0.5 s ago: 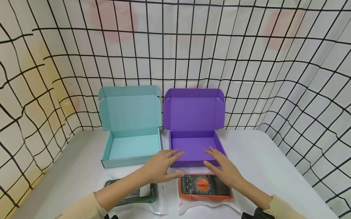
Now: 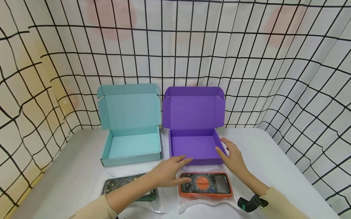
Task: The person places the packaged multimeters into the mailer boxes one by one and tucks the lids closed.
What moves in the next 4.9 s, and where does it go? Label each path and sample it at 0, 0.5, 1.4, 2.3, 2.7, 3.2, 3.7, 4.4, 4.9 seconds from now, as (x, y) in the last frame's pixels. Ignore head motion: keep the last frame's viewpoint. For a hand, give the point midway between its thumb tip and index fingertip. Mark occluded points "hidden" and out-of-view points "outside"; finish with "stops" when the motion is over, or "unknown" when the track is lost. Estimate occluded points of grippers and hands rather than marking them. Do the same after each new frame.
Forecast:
bagged orange multimeter: (205, 184) (205, 184) (205, 184) (206, 184) (206, 185) (202, 181) (202, 171) (197, 151) (196, 144)
left hand: (194, 169) (202, 173) (204, 184) (203, 185) (204, 185) (201, 181) (200, 170) (196, 153) (195, 145)

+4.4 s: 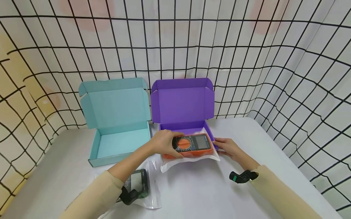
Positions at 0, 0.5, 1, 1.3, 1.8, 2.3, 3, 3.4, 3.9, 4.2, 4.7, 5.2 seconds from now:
bagged orange multimeter: (187, 145) (186, 138) (184, 134) (185, 134) (186, 135) stops
left hand: (186, 147) (186, 139) (185, 135) (187, 135) (188, 134) (187, 136) (177, 122) (162, 107) stops
right hand: (215, 140) (215, 140) (215, 140) (215, 140) (215, 140) (215, 141) (215, 139) (219, 117) (219, 107) (215, 107) (212, 110) (211, 110)

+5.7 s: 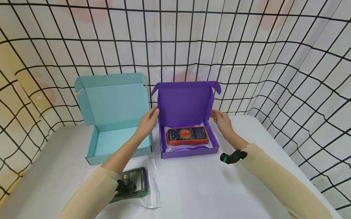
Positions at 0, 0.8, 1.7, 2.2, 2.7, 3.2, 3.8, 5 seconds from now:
purple mailer box: (186, 124) (188, 128) (189, 134) (190, 138) stops
left hand: (161, 108) (158, 113) (161, 114) (169, 129) (169, 140) (168, 143) (165, 150) (166, 151)
right hand: (216, 110) (220, 117) (225, 119) (219, 128) (217, 136) (217, 139) (222, 144) (221, 148)

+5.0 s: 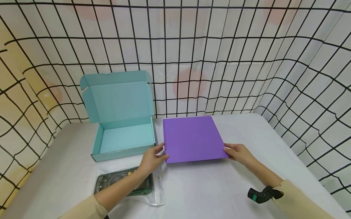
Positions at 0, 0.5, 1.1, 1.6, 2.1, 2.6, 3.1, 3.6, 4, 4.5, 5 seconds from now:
left hand: (169, 150) (169, 149) (169, 145) (169, 137) stops
right hand: (226, 147) (226, 147) (224, 143) (220, 141) (219, 143) (220, 144) (220, 145) (220, 146) (220, 146) (221, 134) (220, 134)

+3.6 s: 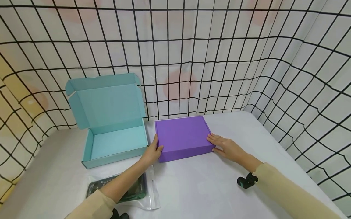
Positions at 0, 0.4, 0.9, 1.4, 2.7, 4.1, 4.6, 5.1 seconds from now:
right hand: (212, 145) (212, 145) (213, 133) (212, 133) (211, 133) (212, 133) (217, 122) (194, 122)

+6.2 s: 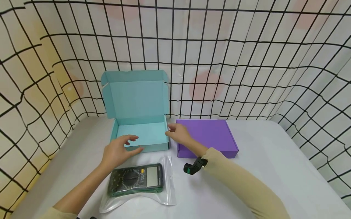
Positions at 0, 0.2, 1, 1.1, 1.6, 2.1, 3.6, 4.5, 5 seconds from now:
bagged green multimeter: (135, 179) (135, 179) (135, 179) (136, 179) (137, 180) (130, 168) (135, 129) (138, 132) (139, 134)
left hand: (143, 144) (143, 150) (148, 173) (147, 176) (146, 178) (139, 167) (142, 128) (145, 132) (146, 133)

